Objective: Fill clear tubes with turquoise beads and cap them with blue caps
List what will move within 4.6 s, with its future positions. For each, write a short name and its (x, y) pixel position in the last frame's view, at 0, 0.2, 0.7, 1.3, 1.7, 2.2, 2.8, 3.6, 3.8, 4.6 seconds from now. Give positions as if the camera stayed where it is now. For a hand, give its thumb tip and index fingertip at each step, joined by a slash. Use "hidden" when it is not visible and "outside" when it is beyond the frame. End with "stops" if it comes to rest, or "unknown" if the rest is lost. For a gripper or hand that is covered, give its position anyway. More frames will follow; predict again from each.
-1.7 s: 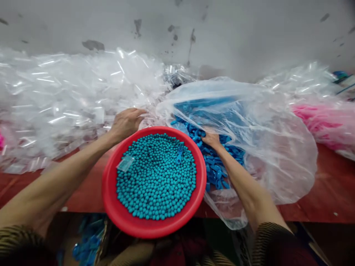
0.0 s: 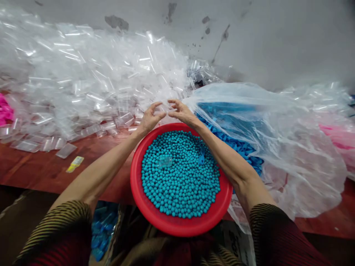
handful of clear plastic tubes: (165, 112) (171, 120) (172, 139) (177, 142) stops
left hand: (165, 114)/(162, 105) (172, 127)/(171, 114) (173, 156)/(181, 153) (167, 169)/(167, 156) (179, 174)/(175, 166) (173, 176)/(173, 167) (184, 187)/(186, 168) (183, 191)/(183, 181) (182, 194)/(183, 182) (172, 189)/(177, 174)
right hand: (168, 115)/(166, 102) (176, 125)/(173, 109) (186, 144)/(181, 142) (173, 175)/(171, 166) (173, 180)/(176, 177) (176, 160)/(171, 148) (186, 182)/(181, 178) (192, 181)/(187, 182) (188, 170)/(183, 170) unknown

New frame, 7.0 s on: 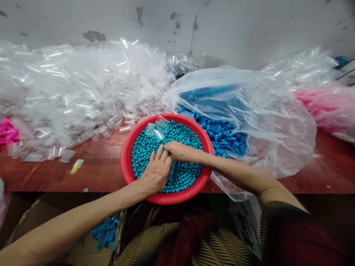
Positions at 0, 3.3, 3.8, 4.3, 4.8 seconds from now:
right hand: (170, 151)/(166, 154) (172, 128)/(168, 132) (157, 144)/(159, 139) (154, 156)/(154, 144) (214, 125)/(216, 122)

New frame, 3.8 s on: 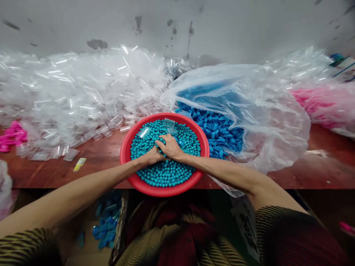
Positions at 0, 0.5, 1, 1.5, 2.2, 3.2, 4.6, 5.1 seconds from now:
blue cap: hidden hidden hidden hidden hidden hidden (177, 141) (173, 157)
handful of blue caps: hidden hidden (216, 128) (212, 127) (172, 147) (175, 140) stops
left hand: (169, 159)/(170, 150) (165, 161)/(161, 144) (158, 158)/(152, 149) (160, 159)/(160, 154) (160, 159)/(160, 152) (164, 163)/(166, 157) (168, 160)/(164, 159) (167, 161)/(166, 158)
right hand: (155, 142)/(157, 138) (152, 153)/(152, 143) (210, 123)/(213, 121) (208, 119)/(207, 121) (175, 145)/(174, 144) (185, 150)/(185, 150) (175, 149)/(169, 143) (172, 161)/(175, 156)

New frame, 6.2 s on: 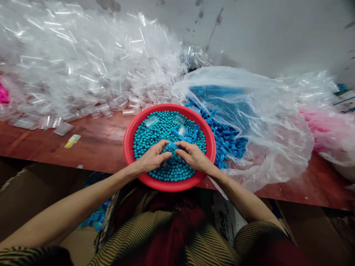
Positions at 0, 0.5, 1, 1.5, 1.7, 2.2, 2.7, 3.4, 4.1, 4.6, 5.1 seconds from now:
clear plastic tube: (167, 151) (166, 151) (167, 152) (167, 150) (168, 149) (168, 151) (169, 153) (170, 153) (162, 153) (167, 155) (157, 157)
blue cap: (173, 146) (172, 146) (173, 147) (172, 144) (173, 146) (173, 148) (174, 147) (172, 145) (164, 146) (171, 147) (158, 150)
left hand: (174, 154)/(173, 148) (175, 153)/(175, 144) (173, 155)/(173, 146) (173, 154)/(174, 141) (174, 154)/(175, 141) (173, 153)/(173, 145) (175, 154)/(175, 140) (177, 150)/(174, 143) (167, 151)/(165, 143) (169, 154)/(167, 142) (161, 153)/(159, 146)
right hand: (175, 150)/(170, 147) (178, 150)/(171, 147) (176, 151)/(173, 145) (175, 147)/(171, 145) (175, 148)/(172, 147) (180, 156)/(175, 146) (169, 162)/(171, 142) (164, 165)/(170, 144) (158, 165)/(160, 140) (161, 169)/(162, 140) (151, 172)/(152, 144)

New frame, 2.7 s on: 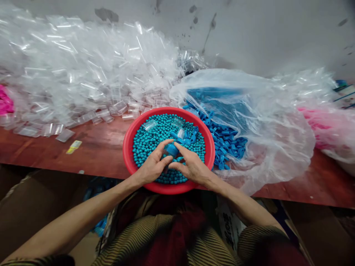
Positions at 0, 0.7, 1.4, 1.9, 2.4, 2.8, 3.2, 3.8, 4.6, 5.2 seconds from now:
clear plastic tube: (168, 156) (168, 155) (160, 156) (165, 158) (155, 160) (94, 172) (93, 152) (93, 148) stops
blue cap: (172, 149) (170, 148) (161, 149) (167, 150) (156, 153) (96, 163) (95, 150) (88, 144) stops
clear plastic tube: hidden hidden hidden hidden hidden (165, 145) (165, 145) (168, 152) (167, 155) (166, 156)
left hand: (173, 157)/(174, 142) (175, 153)/(172, 145) (165, 153)/(163, 146) (167, 156)/(165, 145) (159, 156)/(158, 149) (99, 166)/(95, 155) (105, 148)/(98, 135) (168, 155)/(168, 156) (173, 154)/(171, 153) (173, 155)/(170, 153)
right hand: (168, 165)/(170, 145) (163, 167)/(169, 147) (157, 168)/(158, 143) (160, 171)/(159, 143) (151, 175)/(151, 147) (176, 144)/(174, 138) (172, 147)/(170, 142) (171, 155)/(171, 152) (182, 144)/(177, 142) (176, 145)/(179, 141)

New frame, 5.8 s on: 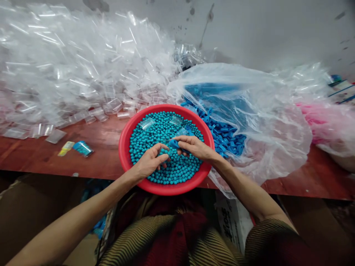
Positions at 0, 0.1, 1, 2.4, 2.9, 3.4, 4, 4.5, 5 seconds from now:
clear plastic tube: (164, 154) (165, 154) (164, 153) (165, 156) (127, 154) (100, 146) stops
blue cap: (174, 144) (172, 149) (168, 149) (165, 151) (129, 145) (100, 139) stops
clear plastic tube: hidden hidden hidden hidden hidden (157, 145) (167, 145) (170, 149) (174, 146)
left hand: (171, 156)/(170, 152) (171, 157)/(170, 153) (170, 155)/(170, 142) (172, 154)/(173, 150) (132, 148)/(132, 139) (155, 145)/(153, 139) (168, 149)/(166, 146) (172, 154)/(173, 150) (172, 149)/(172, 148)
right hand: (176, 144)/(170, 144) (175, 146)/(168, 145) (173, 151)/(168, 152) (158, 173)/(163, 141) (173, 150)/(173, 134) (191, 140)/(186, 135) (187, 150)/(186, 152) (192, 143)/(191, 145) (182, 142)/(177, 141)

